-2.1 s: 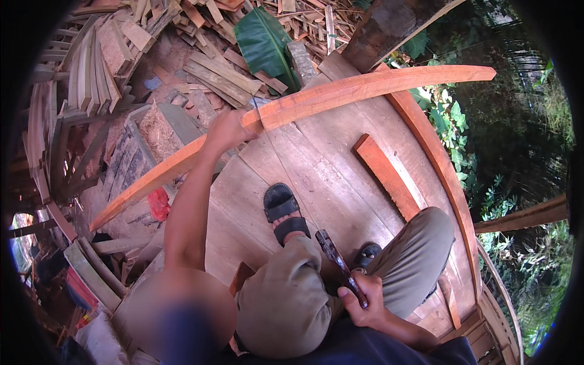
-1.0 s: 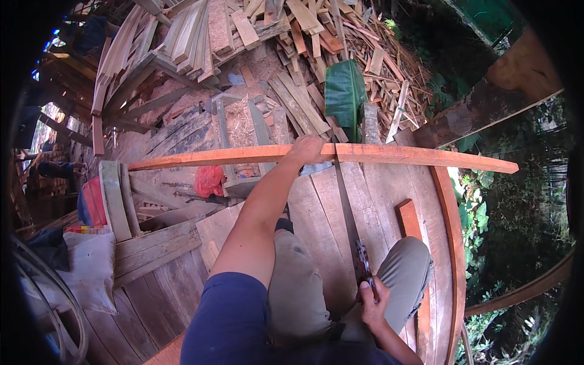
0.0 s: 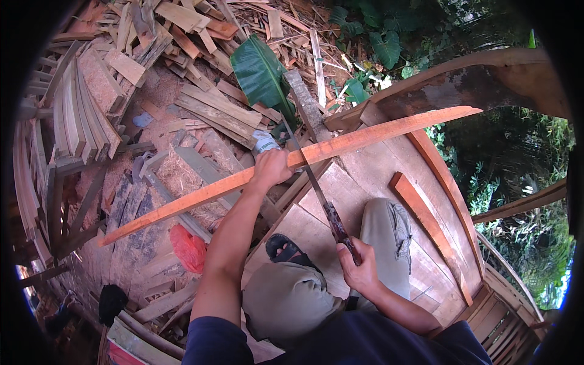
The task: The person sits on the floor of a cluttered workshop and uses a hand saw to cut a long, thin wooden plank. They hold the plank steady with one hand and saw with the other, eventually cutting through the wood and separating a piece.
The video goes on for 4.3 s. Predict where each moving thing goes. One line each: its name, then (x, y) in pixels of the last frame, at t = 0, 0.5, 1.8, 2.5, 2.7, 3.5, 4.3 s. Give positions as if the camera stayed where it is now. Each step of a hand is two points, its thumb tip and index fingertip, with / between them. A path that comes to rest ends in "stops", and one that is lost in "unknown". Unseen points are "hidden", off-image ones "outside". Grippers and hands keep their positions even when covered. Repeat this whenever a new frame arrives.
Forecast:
hand saw: (319, 192) (304, 190) (319, 223) (416, 164) (447, 231) (452, 257) (444, 211)
long reddish wooden plank: (274, 165) (265, 165) (263, 173) (269, 175) (272, 174) (261, 175) (277, 176)
left hand: (291, 171)/(283, 161) (282, 171)/(274, 161) (276, 175)/(271, 166) (277, 180)/(271, 170) (274, 182)/(268, 170) (269, 182)/(260, 171) (273, 184)/(266, 172)
right hand: (343, 255)/(349, 268) (328, 236)/(330, 247) (343, 274)/(350, 283) (435, 251)/(443, 246) (452, 311)/(459, 309) (432, 301)/(436, 303) (358, 169)/(356, 140)

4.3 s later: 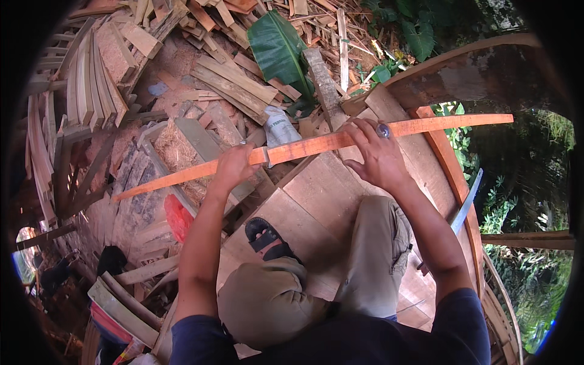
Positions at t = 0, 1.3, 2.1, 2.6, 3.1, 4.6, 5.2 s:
long reddish wooden plank: (257, 156) (164, 259) (188, 281) (200, 273) (194, 267) (184, 345) (266, 349)
tapered reddish wood offcut: hidden (425, 191) hidden hidden hidden (457, 270) hidden
left hand: (258, 164)/(252, 151) (208, 255)/(183, 250) (199, 272)/(175, 274) (209, 268)/(186, 267) (202, 264)/(181, 261) outside (287, 337)/(248, 356)
right hand: (351, 159)/(350, 125) (409, 206)/(418, 170) unknown

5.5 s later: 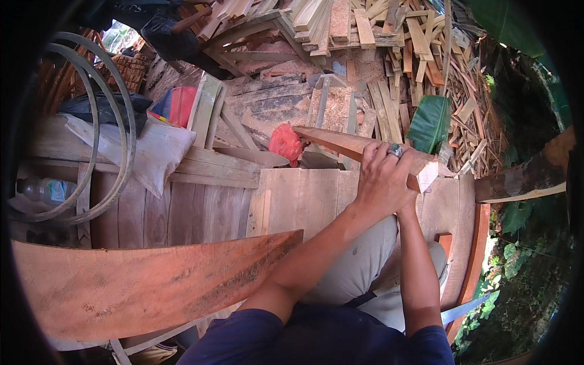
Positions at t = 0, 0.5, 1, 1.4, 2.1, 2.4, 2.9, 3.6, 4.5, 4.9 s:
hand saw: (464, 308) (464, 308) (464, 308) (464, 308) (464, 308) (464, 308) (464, 308) (464, 308) (448, 317) (443, 318)
long reddish wooden plank: (360, 149) (366, 148) (407, 154) (398, 157) (379, 205) (368, 208) (398, 199) (393, 196) (402, 188) (402, 188)
left hand: (419, 187)/(413, 152) (323, 144)/(337, 155) (356, 134)/(366, 136) (339, 136)/(367, 132) (338, 189)/(344, 189) (332, 194)/(337, 195) (326, 186)/(330, 191) (323, 185)/(328, 193) (344, 200)/(343, 205) (333, 214)/(328, 209)
right hand: (377, 171)/(394, 147) (392, 163)/(412, 143) (523, 215)/(525, 185) (534, 258)/(535, 242) (513, 242)/(503, 223) (497, 226)/(489, 219) (484, 207)/(471, 204) (471, 199)/(460, 205) (415, 325)/(422, 327) (388, 328)/(398, 328)

